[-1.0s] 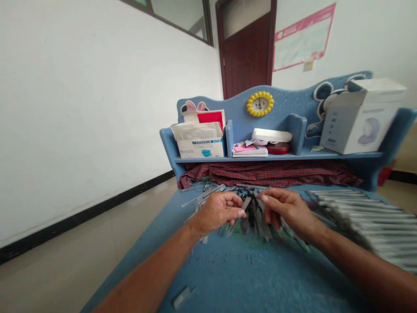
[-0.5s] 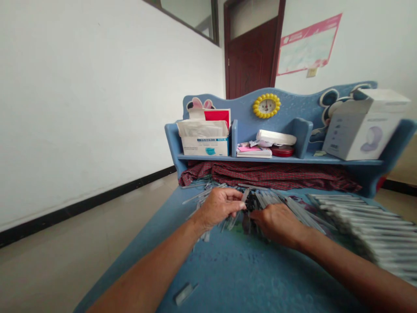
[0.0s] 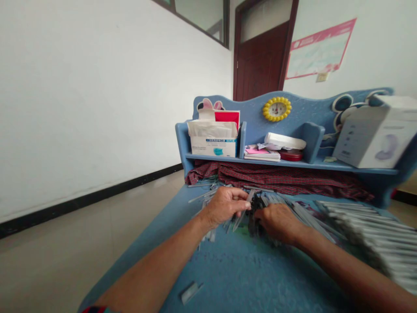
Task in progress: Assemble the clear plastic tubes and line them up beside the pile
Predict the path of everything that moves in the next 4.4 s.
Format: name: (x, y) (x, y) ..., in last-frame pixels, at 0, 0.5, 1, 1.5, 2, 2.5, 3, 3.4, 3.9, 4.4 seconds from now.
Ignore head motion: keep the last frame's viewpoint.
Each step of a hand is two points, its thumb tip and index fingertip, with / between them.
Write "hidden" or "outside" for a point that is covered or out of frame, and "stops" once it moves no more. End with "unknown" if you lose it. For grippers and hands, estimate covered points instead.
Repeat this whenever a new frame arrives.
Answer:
clear plastic pen tube: (246, 206) (245, 211) (247, 210) (248, 213) (249, 214) (245, 219) stops
small black pen tip: hidden (265, 194) (268, 194) (264, 200) (265, 202) (265, 206) (264, 204) hidden hidden hidden
left hand: (253, 206)/(254, 204) (256, 211)/(257, 209) (256, 213)/(256, 212) (256, 215)/(258, 215) (258, 216)/(260, 217) (255, 218)/(259, 219) (255, 217)/(258, 218) (256, 219)/(257, 219) stops
right hand: (263, 218)/(260, 221) (270, 199)/(265, 200) (272, 198)/(268, 198) (269, 204)/(262, 205) (270, 206)/(262, 207) (270, 206)/(262, 210) (267, 206)/(261, 207) (265, 205)/(274, 215) stops

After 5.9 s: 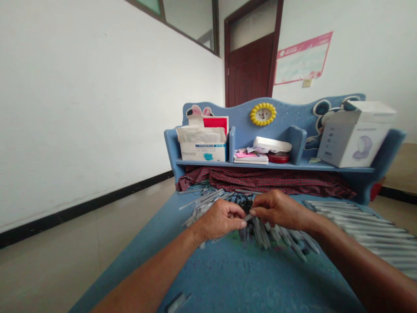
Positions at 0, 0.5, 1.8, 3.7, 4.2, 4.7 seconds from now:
clear plastic pen tube: (235, 228) (235, 228) (237, 223) (250, 209) (249, 211) (254, 206)
right hand: (252, 213)/(260, 220) (252, 211)/(265, 220) (250, 217)/(256, 221) (246, 207)/(249, 209) (249, 209)/(251, 211) (254, 199)/(257, 202)

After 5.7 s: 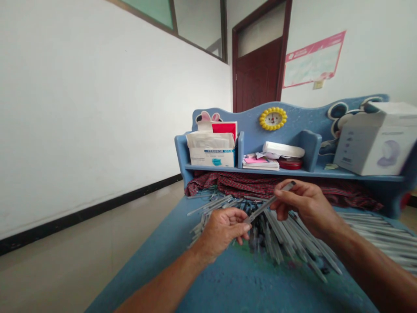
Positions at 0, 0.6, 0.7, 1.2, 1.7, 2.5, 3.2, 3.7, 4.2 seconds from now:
clear plastic pen tube: (267, 204) (268, 208) (268, 209) (266, 208) (266, 207) (266, 206) (276, 214) (357, 213) (393, 227)
small clear pen cap: (246, 223) (250, 226) (250, 225) (250, 222) (251, 220) (253, 220) (263, 227) (337, 219) hidden
left hand: (254, 228)/(251, 223) (255, 231)/(253, 229) (254, 230)/(253, 229) (253, 227)/(250, 235) (253, 226)/(249, 235) (256, 225)/(252, 233) (265, 235)/(261, 242) (271, 249)/(266, 254) (273, 255)/(268, 261)
right hand: (274, 191)/(275, 194) (268, 198)/(271, 202) (268, 198)/(270, 202) (266, 198)/(267, 204) (268, 198)/(268, 203) (268, 195)/(267, 199) (294, 194)/(294, 196) (389, 200)/(397, 204) outside

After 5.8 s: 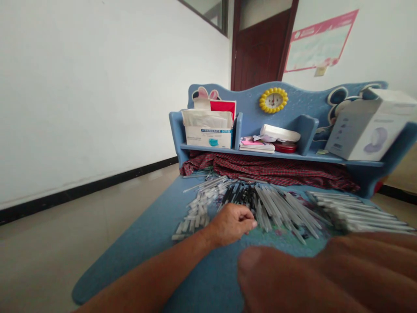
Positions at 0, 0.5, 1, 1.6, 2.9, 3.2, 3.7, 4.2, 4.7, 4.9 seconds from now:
clear plastic pen tube: hidden hidden hidden (273, 213) (250, 209) (250, 214) (246, 214) (248, 214) (250, 210) (250, 211)
left hand: (254, 224)/(255, 229) (256, 225)/(254, 232) (253, 227)/(253, 232) (241, 209)/(241, 213) (238, 198)/(237, 203) (239, 194)/(236, 203) (239, 196)/(237, 204) (242, 197)/(239, 206) (239, 193)/(238, 202) (236, 194)/(234, 184)

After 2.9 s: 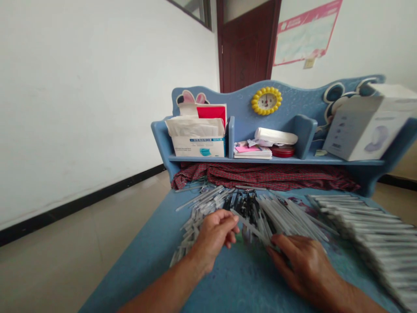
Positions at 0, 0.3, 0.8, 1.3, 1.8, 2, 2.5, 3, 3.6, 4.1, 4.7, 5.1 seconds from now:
clear plastic pen tube: (253, 230) (253, 237) (249, 237) (251, 238) (253, 232) (252, 234) (255, 231) (238, 225) (229, 216) (227, 216) (234, 223) (243, 232)
thin black ink refill: hidden hidden hidden hidden hidden hidden hidden hidden (270, 205) (270, 205) (266, 216) hidden
left hand: (238, 218)/(238, 223) (239, 215)/(237, 225) (239, 217)/(237, 228) (242, 219)/(240, 230) (239, 214)/(238, 224) (235, 215)/(232, 203) (240, 235)/(246, 237) (238, 228)/(240, 230) (229, 221)/(234, 219) (227, 220)/(231, 221) (233, 227)/(236, 231) (245, 235)/(250, 240)
right hand: (273, 251)/(274, 257) (270, 261)/(274, 268) (268, 264)/(263, 259) (267, 267)/(258, 258) (270, 259)/(260, 253) (274, 257)/(262, 251) (273, 242)/(266, 230) (264, 226)/(261, 226) (288, 210)/(283, 207) (301, 203)/(298, 202) (294, 210)/(289, 208) (277, 228)/(268, 215)

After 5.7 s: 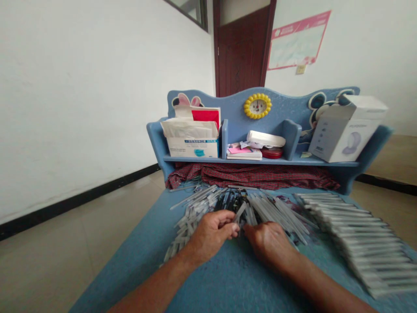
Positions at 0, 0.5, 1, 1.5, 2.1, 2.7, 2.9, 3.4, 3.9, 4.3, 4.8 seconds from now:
clear plastic pen tube: (234, 222) (236, 224) (234, 223) (236, 226) (237, 230) (237, 233) stops
small black pen tip: hidden hidden (256, 214) (256, 217) (256, 222) (257, 226) hidden hidden hidden hidden hidden
left hand: (237, 226)/(241, 226) (239, 229)/(242, 231) (235, 229)/(239, 231) (236, 231)/(241, 234) (237, 236)/(240, 239) (237, 237)/(241, 241) (237, 238)/(242, 241) stops
right hand: (253, 234)/(249, 238) (253, 231)/(248, 232) (256, 216)/(251, 219) (258, 218)/(254, 221) (257, 222)/(256, 229) (257, 224)/(260, 236) (256, 225)/(265, 241) (256, 229)/(261, 236) (258, 226)/(271, 242) (258, 227)/(271, 243) (258, 232)/(262, 236)

